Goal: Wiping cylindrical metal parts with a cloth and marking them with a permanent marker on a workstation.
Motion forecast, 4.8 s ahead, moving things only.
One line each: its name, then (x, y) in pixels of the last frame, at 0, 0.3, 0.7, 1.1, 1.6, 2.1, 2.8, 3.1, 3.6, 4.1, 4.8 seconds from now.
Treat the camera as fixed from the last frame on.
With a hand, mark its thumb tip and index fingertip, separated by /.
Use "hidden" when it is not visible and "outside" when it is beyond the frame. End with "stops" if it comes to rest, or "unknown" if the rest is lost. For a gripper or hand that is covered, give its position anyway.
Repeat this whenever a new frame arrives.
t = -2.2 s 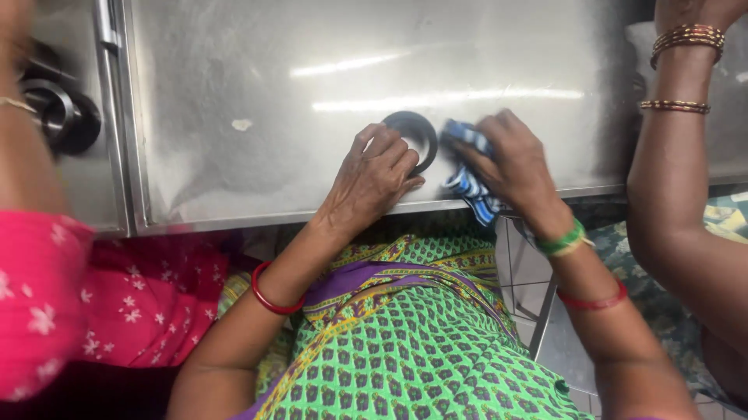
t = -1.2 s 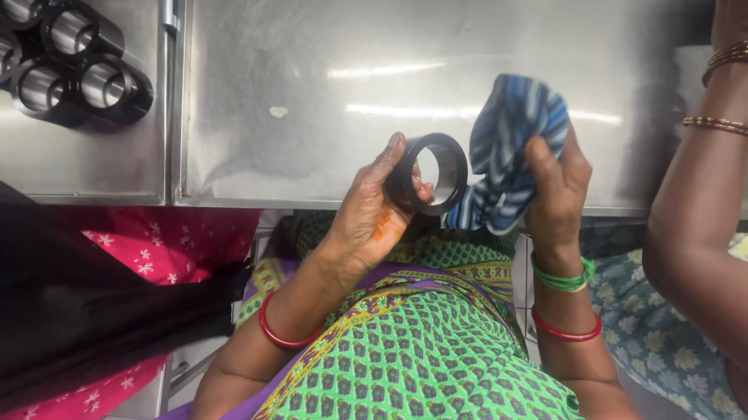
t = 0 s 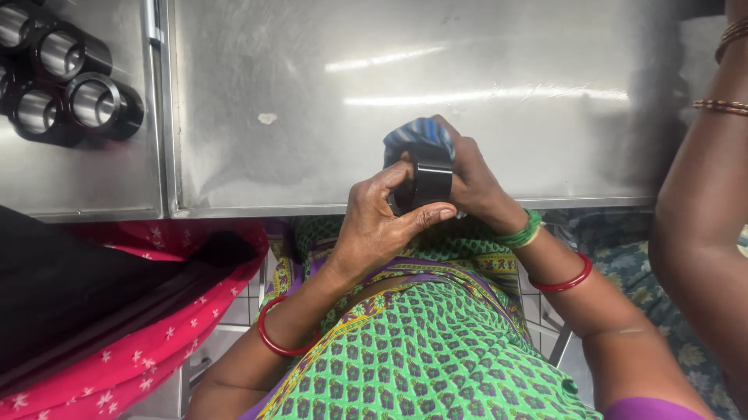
black cylindrical metal ring: (425, 178) (420, 171) (393, 189) (438, 191) (421, 187) (416, 172) (414, 179) (407, 181) (413, 185) (399, 187) (407, 183)
blue striped cloth: (416, 135) (413, 136) (408, 170) (418, 144) (425, 151) (438, 142) (444, 155) (434, 162) (451, 163) (453, 171) (470, 156)
left hand: (454, 213)/(437, 191) (451, 199)/(438, 173) (439, 206)/(426, 198) (449, 238)/(426, 199) (443, 222)/(421, 197) (422, 195)/(416, 160) (420, 195)/(411, 183) (408, 187)/(401, 176) (427, 183)/(401, 188) (410, 176)/(391, 178) (419, 166)/(404, 177)
right hand: (410, 173)/(411, 141) (407, 176)/(400, 142) (401, 175)/(413, 149) (405, 156)/(409, 147) (415, 162)/(421, 139) (417, 148)/(430, 134) (425, 155)/(434, 149) (428, 163)/(440, 145) (415, 171)/(436, 154) (410, 192)/(436, 159) (490, 116)/(514, 104)

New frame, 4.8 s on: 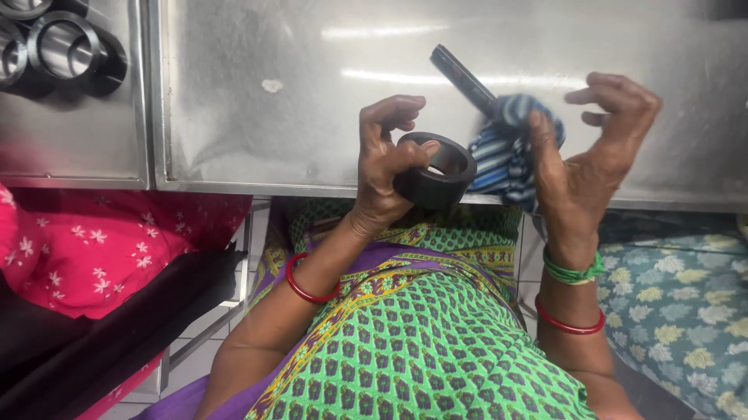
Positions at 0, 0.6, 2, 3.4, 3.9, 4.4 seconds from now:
black cylindrical metal ring: (435, 170) (426, 176) (433, 148) (420, 141) (420, 141) (431, 137)
blue striped cloth: (511, 149) (553, 116) stops
black permanent marker: (470, 86) (470, 86) (473, 79) (518, 178) (598, 186) (532, 198)
left hand: (445, 154)/(428, 164) (448, 145)/(435, 146) (459, 185)/(431, 159) (486, 234)/(477, 238) (416, 179)/(418, 159) (450, 180)/(436, 172)
right hand: (535, 110)/(557, 100) (441, 214)/(444, 180) (479, 110)/(483, 81) (529, 153)/(515, 176) (561, 172)/(585, 170) (494, 193)/(515, 179)

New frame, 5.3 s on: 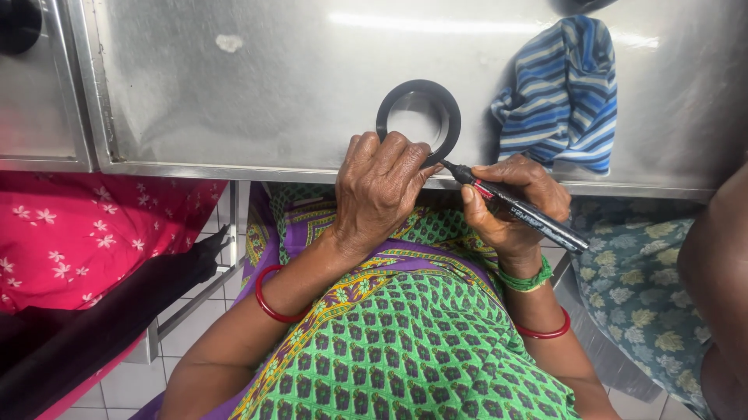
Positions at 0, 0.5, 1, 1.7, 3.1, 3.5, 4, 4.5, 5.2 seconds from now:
black cylindrical metal ring: (418, 124) (417, 124) (418, 125) (418, 125) (437, 145) (424, 143) (419, 141) stops
black permanent marker: (518, 207) (520, 206) (520, 204) (518, 202) (573, 201) (561, 207) (559, 209) (567, 208) (558, 212)
left hand: (438, 169)/(423, 153) (436, 169)/(422, 153) (434, 168)/(422, 152) (434, 165)/(422, 150) (455, 195)/(438, 157) (453, 194)/(441, 158) (450, 191)/(441, 159) stops
right hand: (464, 178)/(490, 168) (465, 178)/(488, 168) (467, 177)/(489, 166) (462, 174)/(485, 163) (501, 187)/(523, 165) (485, 189)/(512, 164) (480, 186)/(505, 162) (484, 181)/(509, 161) (478, 180)/(503, 160)

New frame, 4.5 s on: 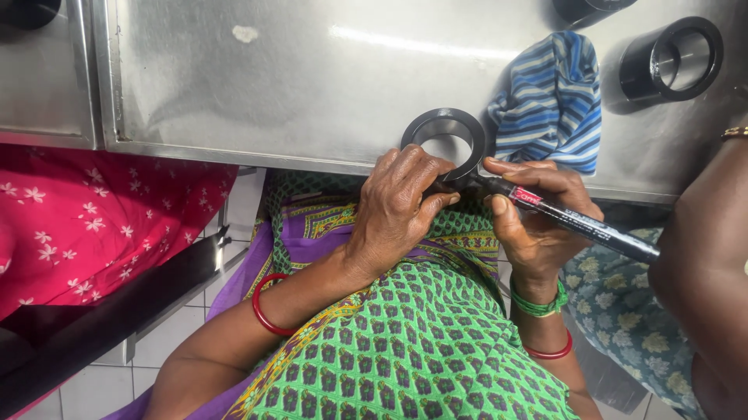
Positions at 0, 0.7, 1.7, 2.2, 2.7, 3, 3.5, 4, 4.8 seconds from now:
black cylindrical metal ring: (444, 147) (444, 147) (441, 145) (439, 145) (437, 145) (431, 142) (336, 121) (296, 129) (294, 125)
black permanent marker: (567, 218) (559, 221) (554, 223) (550, 224) (545, 223) (605, 217) (566, 214) (556, 226) (548, 241)
left hand: (454, 200)/(449, 170) (453, 198)/(447, 169) (452, 196)/(445, 169) (448, 195)/(445, 171) (445, 195)/(443, 173) (436, 191)/(437, 166) (357, 164)/(354, 144) (333, 160)/(320, 148) (338, 154)/(322, 145)
right hand: (490, 192)/(513, 174) (484, 191)/(508, 173) (481, 191)/(506, 174) (477, 189)/(502, 178) (475, 188)/(499, 178) (528, 185)/(552, 182) (506, 187)/(526, 185) (505, 196)/(527, 190) (504, 207)/(530, 202)

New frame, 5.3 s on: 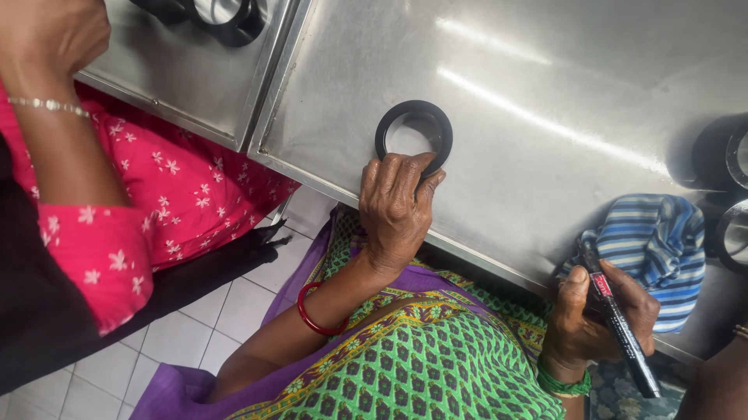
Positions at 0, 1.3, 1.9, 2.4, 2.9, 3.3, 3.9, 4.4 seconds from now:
black cylindrical metal ring: (414, 138) (422, 133) (425, 133) (423, 136) (423, 135) (423, 134) (417, 142) (397, 117)
black permanent marker: (619, 317) (522, 197) (525, 199) (524, 200) (524, 200) (522, 201) (568, 222) (707, 362)
left hand: (440, 171)/(432, 159) (437, 173)/(436, 154) (437, 174)/(438, 155) (439, 173)/(439, 156) (438, 173)/(437, 155) (439, 174)/(438, 155) (434, 172)/(432, 154) (427, 168)/(438, 143)
right hand: (582, 270)/(608, 272) (467, 183)/(481, 171) (473, 182)/(488, 170) (472, 185)/(486, 172) (469, 186)/(484, 171) (469, 187)/(484, 171) (513, 186)/(533, 176) (649, 291)/(650, 285)

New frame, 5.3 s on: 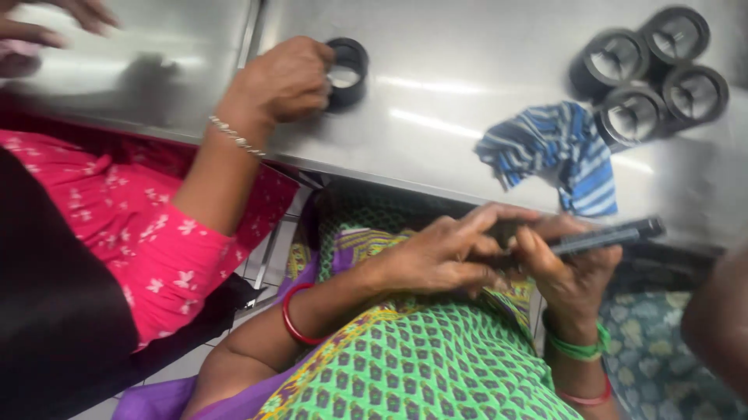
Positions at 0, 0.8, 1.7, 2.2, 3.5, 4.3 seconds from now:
blue striped cloth: (549, 152) (549, 152) (568, 230) (578, 213) (687, 8) outside
black permanent marker: (584, 241) (495, 166) (474, 190) stops
left hand: (496, 278)/(530, 212) (422, 184)/(446, 160) (727, 313)/outside (585, 266)/(625, 183) (390, 113)/(384, 105) (493, 137)/(501, 118)
right hand: (528, 225)/(532, 237) (609, 135)/(566, 137) (629, 230)/(609, 233) (587, 221)/(573, 217) (627, 33)/(642, 27) outside

